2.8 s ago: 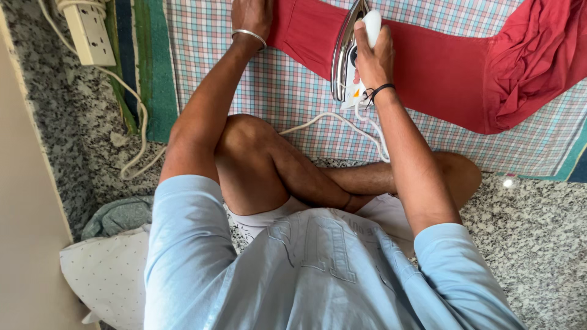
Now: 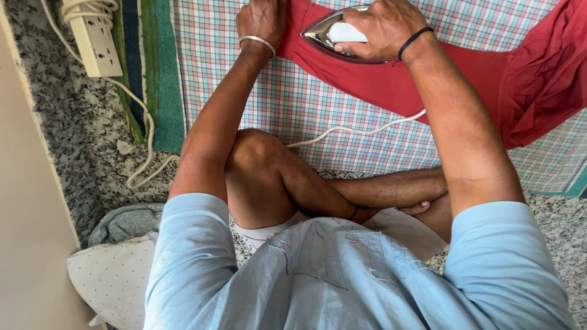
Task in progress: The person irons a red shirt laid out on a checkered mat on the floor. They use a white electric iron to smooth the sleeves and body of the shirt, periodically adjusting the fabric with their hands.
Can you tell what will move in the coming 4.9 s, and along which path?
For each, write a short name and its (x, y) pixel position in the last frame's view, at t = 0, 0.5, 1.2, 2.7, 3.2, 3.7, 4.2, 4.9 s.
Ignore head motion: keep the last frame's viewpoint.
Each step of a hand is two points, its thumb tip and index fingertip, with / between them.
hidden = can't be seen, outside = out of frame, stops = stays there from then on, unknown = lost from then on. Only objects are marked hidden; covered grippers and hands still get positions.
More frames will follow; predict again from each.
white electric iron: (353, 37) (355, 31) (383, 43) (407, 57) (402, 64) (355, 36) (384, 69) (332, 41)
left hand: outside/(271, 12) outside/(273, 8) outside/(272, 5) outside/(275, 1) outside outside (270, 57)/(273, 16) (271, 58)/(271, 16)
right hand: (340, 48)/(351, 21) (339, 27)/(356, 6) (372, 36)/(390, 18) (411, 37)/(419, 33) (400, 51)/(415, 44) (340, 20)/(357, 9) (384, 49)/(398, 48) (329, 8)/(339, 6)

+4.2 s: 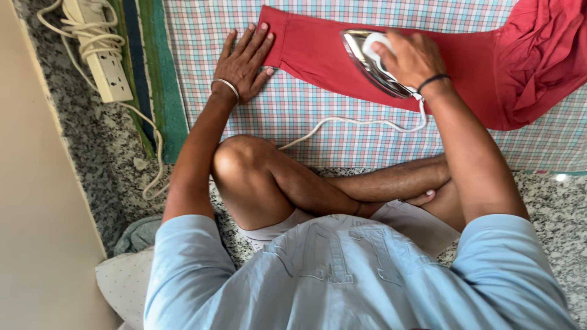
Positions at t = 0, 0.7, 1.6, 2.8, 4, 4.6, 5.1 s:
white electric iron: (380, 62) (327, 46) (312, 73) (301, 61) (339, 64) (364, 70) (403, 82)
left hand: (273, 70)/(271, 34) (274, 70)/(271, 34) (266, 65)/(270, 39) (264, 67)/(270, 39) (271, 63)/(276, 35) (270, 59)/(278, 32) (277, 56)/(286, 29)
right hand: (376, 44)/(389, 41) (319, 17)/(328, 14) (312, 47)/(320, 62) (314, 25)/(317, 36) (349, 30)/(363, 22) (370, 52)/(363, 66) (421, 48)/(418, 56)

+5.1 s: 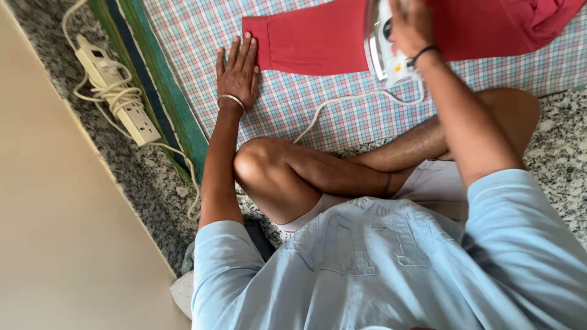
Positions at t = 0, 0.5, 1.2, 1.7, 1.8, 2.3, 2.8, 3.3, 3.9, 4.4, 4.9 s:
white electric iron: (387, 39) (292, 42) (450, 24) (427, 38) (403, 49) (307, 84) (297, 66) (263, 54) (250, 66) (280, 74) (280, 34)
left hand: (255, 67)/(253, 40) (269, 43)/(261, 37) (281, 56)/(254, 40) (277, 52)/(251, 35) (270, 67)/(249, 48) (271, 108)/(260, 90) (283, 109)/(272, 110) (257, 91)/(252, 90) (249, 59)/(217, 31) (277, 63)/(263, 44) (266, 14)/(247, 1)
right hand: outside/(394, 3) (281, 35)/(293, 29) (449, 13)/outside (430, 32)/(437, 21) (412, 45)/(416, 20) (306, 80)/(309, 59) (294, 55)/(297, 36) (258, 49)/(267, 27) (324, 117)/(318, 105) (335, 90)/(334, 83) (364, 96)/(370, 88)

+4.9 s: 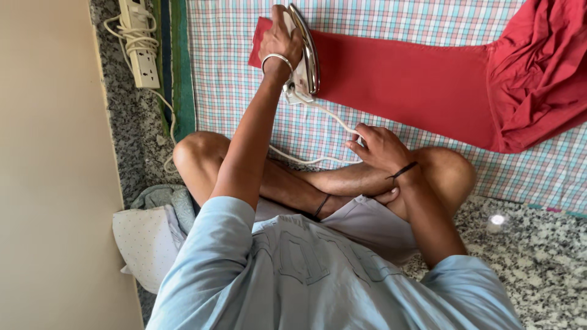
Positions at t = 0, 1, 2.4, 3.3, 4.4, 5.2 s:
white electric iron: (300, 53) (331, 38) (322, 76) (315, 38) (290, 32) (291, 49)
left hand: (295, 30)/(283, 11) (311, 8)/(287, 1) (325, 153)/(328, 139) (328, 152)/(336, 143) (331, 161)/(337, 150) (338, 179)/(346, 165)
right hand: (345, 144)/(355, 140) (330, 153)/(340, 140) (304, 58)/(329, 55) (295, 46)/(316, 28) (287, 66)/(292, 40) (282, 86)/(296, 66)

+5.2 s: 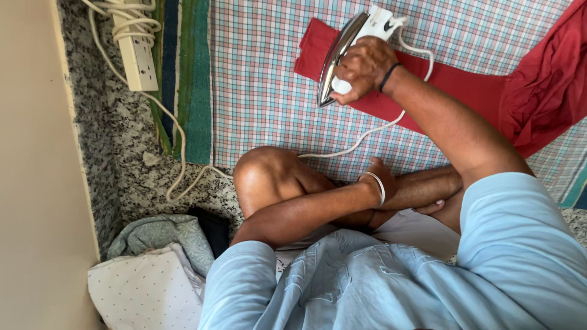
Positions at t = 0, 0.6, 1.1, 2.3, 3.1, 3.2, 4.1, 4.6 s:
white electric iron: (352, 53) (358, 41) (355, 43) (347, 63) (376, 73) (383, 77) (374, 56) (401, 77)
left hand: (383, 193)/(386, 179) (386, 191)/(388, 178) (392, 199)/(388, 189) (394, 196)/(386, 196) (400, 203)/(385, 193) (397, 203)/(383, 196) (394, 198)/(383, 192) (393, 194)/(386, 185)
right hand: (334, 94)/(352, 73) (341, 83)/(353, 60) (341, 87)/(354, 63) (328, 111)/(346, 89) (357, 117)/(378, 95) (362, 120)/(380, 100) (353, 97)/(380, 78) (380, 115)/(395, 96)

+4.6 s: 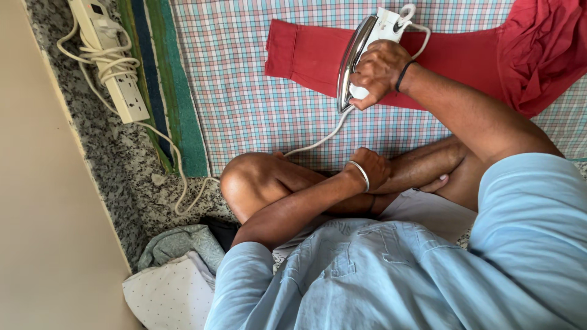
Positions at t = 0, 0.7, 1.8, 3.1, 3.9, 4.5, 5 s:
white electric iron: (365, 57) (370, 51) (356, 38) (327, 59) (326, 83) (258, 47) (245, 32)
left hand: (386, 176)/(379, 168) (388, 176)/(380, 166) (378, 167)/(375, 165) outside (327, 73)/(328, 52) (131, 6)/(160, 21) (95, 17)/(121, 19)
right hand: (353, 100)/(365, 77) (339, 55)/(358, 46) (320, 20)/(345, 25) (305, 42)/(322, 27) (307, 49)/(302, 52) (259, 14)/(263, 28) outside/(248, 11)

